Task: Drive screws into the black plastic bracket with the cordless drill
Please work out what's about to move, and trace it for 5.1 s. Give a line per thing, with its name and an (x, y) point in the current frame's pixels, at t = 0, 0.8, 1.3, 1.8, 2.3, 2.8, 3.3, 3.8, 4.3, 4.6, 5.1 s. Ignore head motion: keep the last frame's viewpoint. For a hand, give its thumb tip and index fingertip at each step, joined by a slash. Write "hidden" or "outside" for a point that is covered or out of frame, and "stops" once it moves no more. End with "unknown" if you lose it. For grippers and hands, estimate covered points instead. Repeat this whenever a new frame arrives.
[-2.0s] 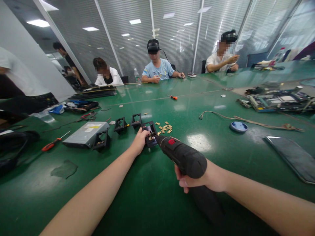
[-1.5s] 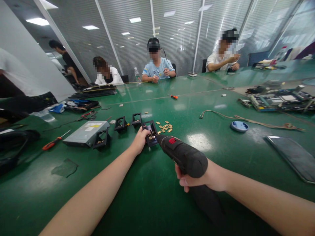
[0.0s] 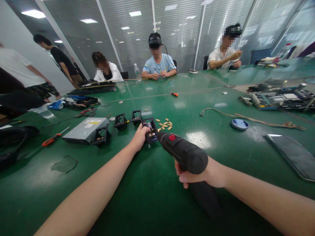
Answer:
right hand: (179, 188)/(166, 160) (179, 188)/(165, 160) (179, 189)/(165, 160) (179, 189)/(165, 160) (178, 190)/(163, 159) (178, 189)/(162, 157) (178, 189)/(164, 161) (178, 188)/(164, 147) (179, 189)/(165, 160) (179, 188)/(164, 154) (178, 187)/(164, 155)

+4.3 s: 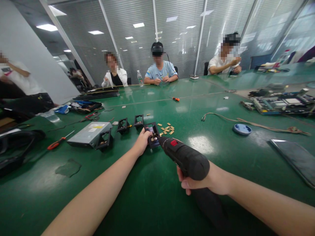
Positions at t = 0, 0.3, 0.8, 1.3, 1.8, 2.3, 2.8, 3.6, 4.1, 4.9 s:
right hand: (182, 195)/(168, 165) (181, 194)/(166, 158) (181, 193)/(167, 160) (181, 193)/(169, 166) (181, 193)/(168, 163) (181, 196)/(166, 161) (181, 195)/(166, 162) (182, 195)/(166, 159) (182, 194)/(167, 161) (182, 195)/(167, 162)

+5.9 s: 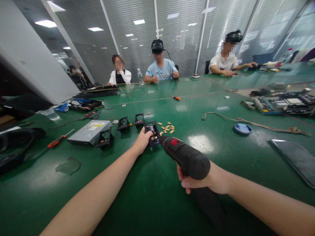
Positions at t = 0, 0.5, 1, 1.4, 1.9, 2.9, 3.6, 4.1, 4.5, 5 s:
right hand: (182, 194)/(167, 163) (181, 193)/(167, 157) (182, 193)/(169, 159) (182, 193)/(171, 168) (181, 193)/(170, 165) (181, 192)/(167, 161) (181, 193)/(167, 154) (181, 193)/(167, 161) (181, 193)/(166, 159) (181, 193)/(168, 163)

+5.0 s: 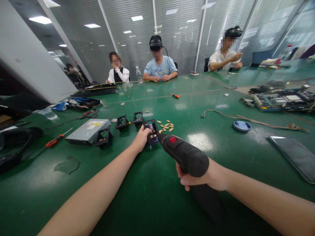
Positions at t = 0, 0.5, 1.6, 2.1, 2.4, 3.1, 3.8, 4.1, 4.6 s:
right hand: (181, 190)/(168, 161) (181, 189)/(168, 156) (180, 190)/(167, 158) (180, 190)/(166, 153) (180, 190)/(166, 157) (180, 190)/(167, 160) (180, 190)/(169, 145) (180, 189)/(168, 148) (181, 190)/(167, 154)

